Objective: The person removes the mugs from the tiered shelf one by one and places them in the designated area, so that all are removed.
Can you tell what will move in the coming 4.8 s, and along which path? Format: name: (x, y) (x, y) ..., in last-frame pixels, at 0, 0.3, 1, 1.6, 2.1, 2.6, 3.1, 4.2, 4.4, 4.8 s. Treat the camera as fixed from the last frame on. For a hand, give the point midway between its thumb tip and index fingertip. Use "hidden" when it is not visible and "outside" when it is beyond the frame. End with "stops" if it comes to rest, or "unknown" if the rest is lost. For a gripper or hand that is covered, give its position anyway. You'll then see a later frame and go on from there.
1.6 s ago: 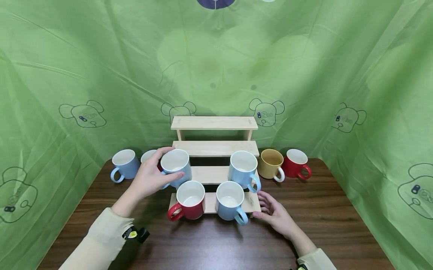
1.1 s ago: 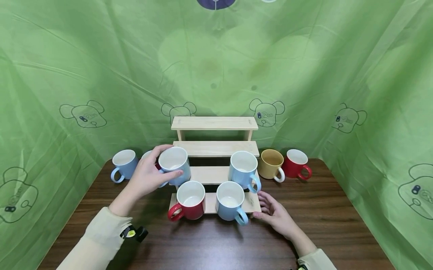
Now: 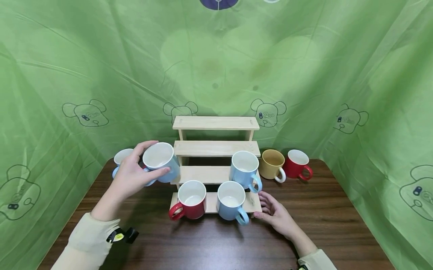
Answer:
light blue mug: (162, 161) (157, 160) (147, 163) (140, 174) (139, 182) (139, 184) (141, 185) stops
left hand: (160, 156) (155, 156) (144, 159) (138, 170) (135, 178) (136, 180) (137, 180) (140, 181) stops

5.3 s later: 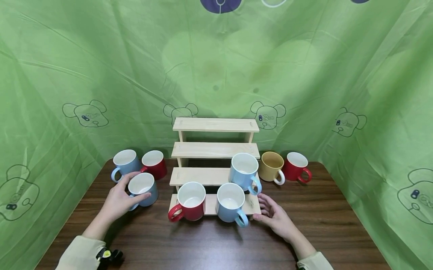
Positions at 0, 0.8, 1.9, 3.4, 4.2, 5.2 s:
left hand: (142, 184) (142, 185) (139, 178) (166, 198) (172, 205) (173, 206)

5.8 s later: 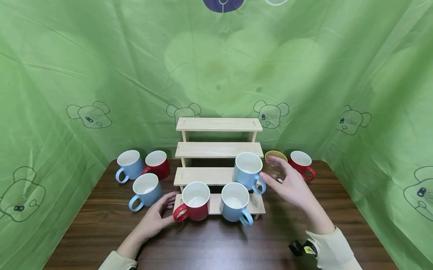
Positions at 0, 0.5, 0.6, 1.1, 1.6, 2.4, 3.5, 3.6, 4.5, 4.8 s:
light blue mug: (248, 170) (248, 170) (248, 170) (248, 170) (248, 169) (248, 169) (277, 168) (281, 169) (296, 175) (298, 176)
right hand: (264, 168) (252, 164) (250, 164) (248, 163) (246, 165) (247, 164) (278, 164) (281, 165) (298, 170) (301, 172)

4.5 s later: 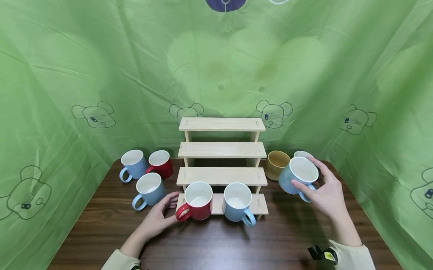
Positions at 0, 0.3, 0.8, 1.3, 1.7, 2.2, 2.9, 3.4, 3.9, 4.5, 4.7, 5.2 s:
light blue mug: (299, 175) (302, 176) (299, 183) (292, 190) (289, 191) (286, 192) stops
right hand: (301, 171) (304, 173) (301, 179) (293, 186) (289, 188) (287, 189) (285, 189) (285, 189) (286, 187) (288, 180) (286, 179) (267, 182)

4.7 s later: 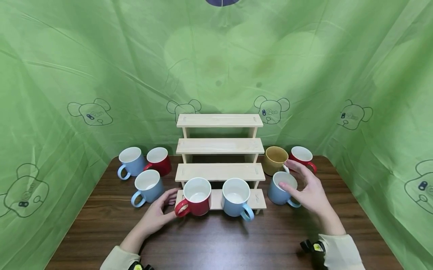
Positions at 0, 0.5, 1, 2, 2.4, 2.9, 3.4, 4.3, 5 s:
light blue mug: (236, 197) (236, 197) (236, 197) (236, 196) (236, 196) (237, 195) (237, 195) (244, 191) (275, 176)
right hand: (283, 174) (265, 177) (242, 187) (234, 193) (234, 192) (235, 191) (235, 191) (243, 188) (278, 171)

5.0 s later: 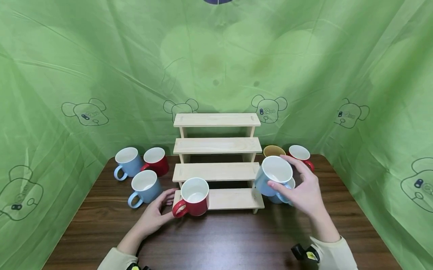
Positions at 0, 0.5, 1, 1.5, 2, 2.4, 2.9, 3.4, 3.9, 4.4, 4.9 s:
light blue mug: (273, 175) (299, 168) (313, 168) (316, 172) (316, 178) (314, 181) (313, 183) stops
right hand: (276, 171) (305, 164) (318, 164) (322, 168) (321, 173) (320, 177) (317, 179) (316, 180) (315, 180) (316, 179) (319, 172)

